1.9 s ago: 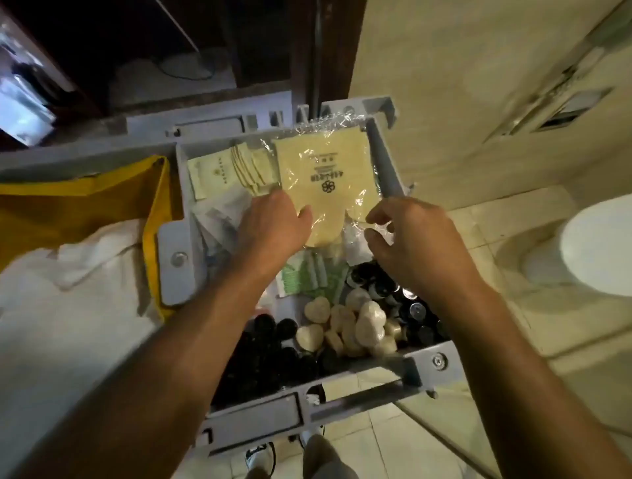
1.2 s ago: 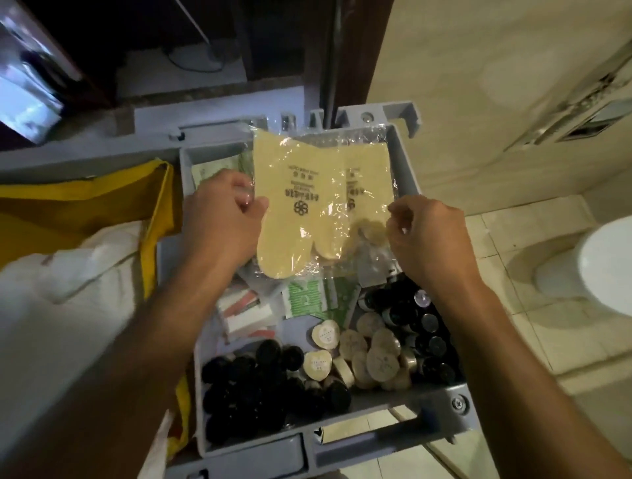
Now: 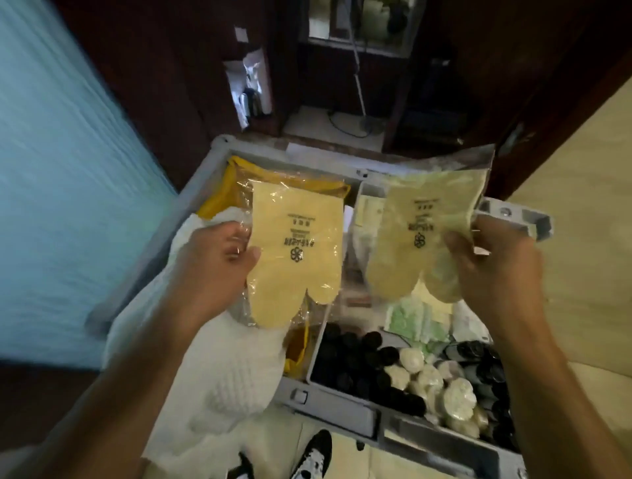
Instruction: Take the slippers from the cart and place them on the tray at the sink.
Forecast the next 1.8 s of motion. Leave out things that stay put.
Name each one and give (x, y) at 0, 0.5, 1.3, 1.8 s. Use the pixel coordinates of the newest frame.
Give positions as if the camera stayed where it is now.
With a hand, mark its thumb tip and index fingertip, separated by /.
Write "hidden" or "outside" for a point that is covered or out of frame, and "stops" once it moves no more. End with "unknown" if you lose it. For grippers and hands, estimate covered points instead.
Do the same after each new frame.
yellow mitt-shaped item in clear wrap: (295, 249) outside hidden hidden
yellow mitt-shaped item in clear wrap: (423, 233) outside hidden hidden
left hand: (258, 247)/(259, 237) outside unknown
right hand: (452, 232)/(451, 227) (6, 344)/outside unknown

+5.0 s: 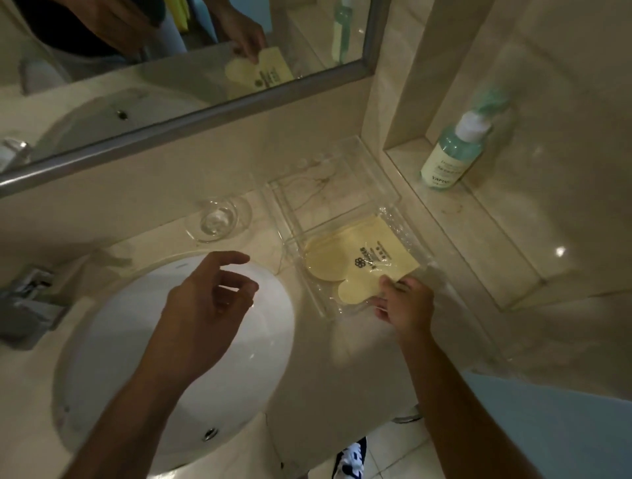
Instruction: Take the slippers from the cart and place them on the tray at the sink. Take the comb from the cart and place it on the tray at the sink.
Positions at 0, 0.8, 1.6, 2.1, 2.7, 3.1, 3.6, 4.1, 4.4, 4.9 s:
left hand: (251, 285)/(249, 261) (300, 291)/(307, 287) outside unknown
right hand: (382, 278)/(383, 283) (415, 301)/(423, 296) outside unknown

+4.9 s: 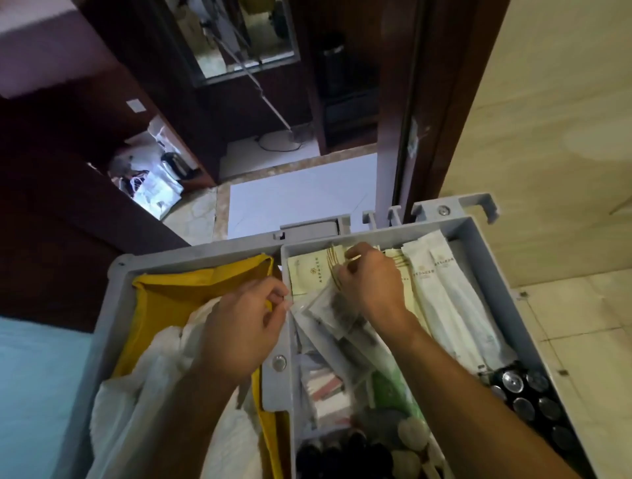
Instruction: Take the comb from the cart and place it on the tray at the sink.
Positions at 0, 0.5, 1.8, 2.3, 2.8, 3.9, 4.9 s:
cream sachet with gold stripes: (341, 265) (320, 267) (215, 325) (245, 310) (200, 343) hidden hidden
cream sachet with gold stripes: hidden hidden (321, 271) (316, 288) (264, 320) outside hidden
left hand: (288, 298)/(288, 292) (290, 277)/(289, 263) (204, 329)/(205, 318) (228, 309)/(235, 296) (231, 367)/(209, 325) unknown
right hand: (337, 261)/(347, 253) (339, 239)/(343, 239) (321, 267)/(336, 271) (323, 256)/(324, 244) (253, 291)/(255, 289) unknown

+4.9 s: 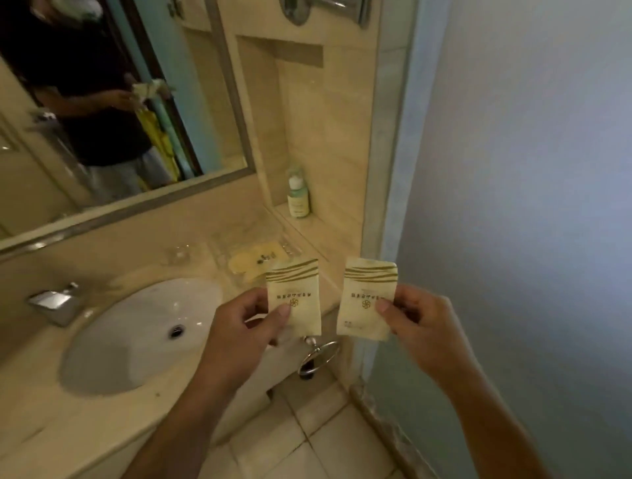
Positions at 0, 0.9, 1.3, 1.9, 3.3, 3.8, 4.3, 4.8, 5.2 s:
cream sachet with gold stripes: (294, 297) (211, 237) (214, 228) (245, 257) (249, 268) (249, 268) (249, 268) (249, 268) hidden
cream sachet with gold stripes: (366, 298) (248, 221) (253, 218) (270, 249) (270, 256) (270, 256) (270, 256) (270, 256) hidden
left hand: (285, 305)/(293, 296) (202, 241)/(202, 243) (205, 234)/(205, 232) (238, 258)/(236, 259) (159, 213)/(154, 214) (164, 201)/(162, 200) (197, 203)/(195, 201) (413, 315)/(409, 309) outside
right hand: (376, 302)/(371, 288) (258, 223)/(254, 219) (263, 221)/(257, 217) (275, 246)/(274, 245) (202, 204)/(204, 202) (209, 190)/(209, 188) (223, 200)/(230, 197) (461, 368)/(472, 362) unknown

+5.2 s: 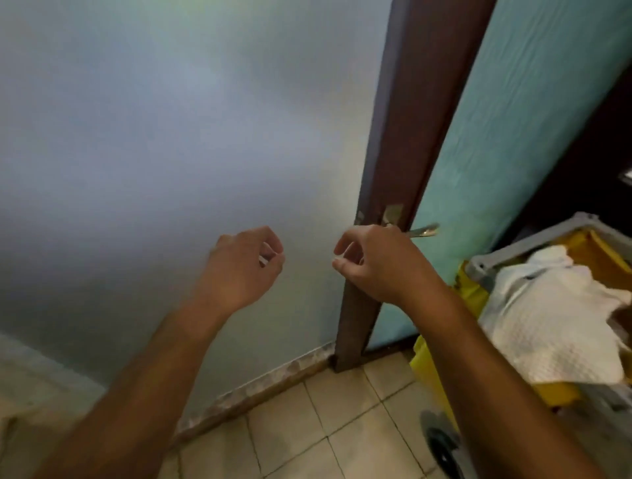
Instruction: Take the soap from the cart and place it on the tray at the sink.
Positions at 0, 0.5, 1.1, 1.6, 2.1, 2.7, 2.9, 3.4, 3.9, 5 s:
left hand: (282, 255)/(282, 254) (493, 259)/(494, 256) outside outside outside outside outside outside outside outside
right hand: (330, 258)/(334, 253) (551, 290)/(555, 290) outside outside outside outside outside outside outside outside

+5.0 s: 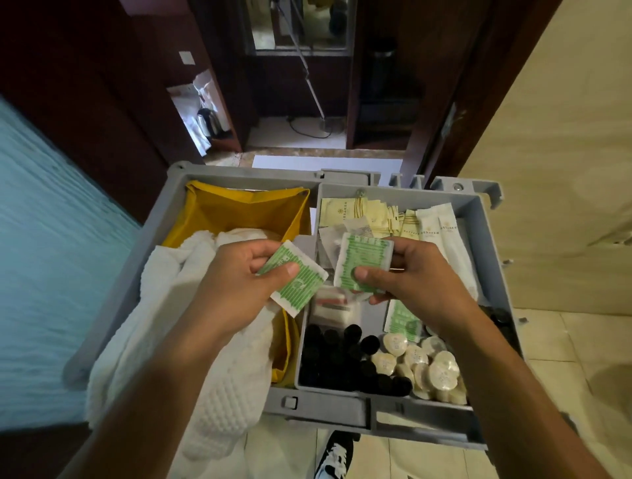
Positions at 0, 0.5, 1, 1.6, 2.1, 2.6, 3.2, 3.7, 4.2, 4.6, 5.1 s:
small green and white sachet: (293, 278) (161, 341) outside hidden hidden hidden hidden hidden hidden hidden hidden
small green and white sachet: (363, 263) (232, 271) outside hidden hidden hidden hidden hidden hidden hidden hidden
left hand: (293, 262)/(293, 245) (162, 336)/(160, 305) outside unknown
right hand: (358, 272)/(354, 255) (229, 273)/(215, 267) outside unknown

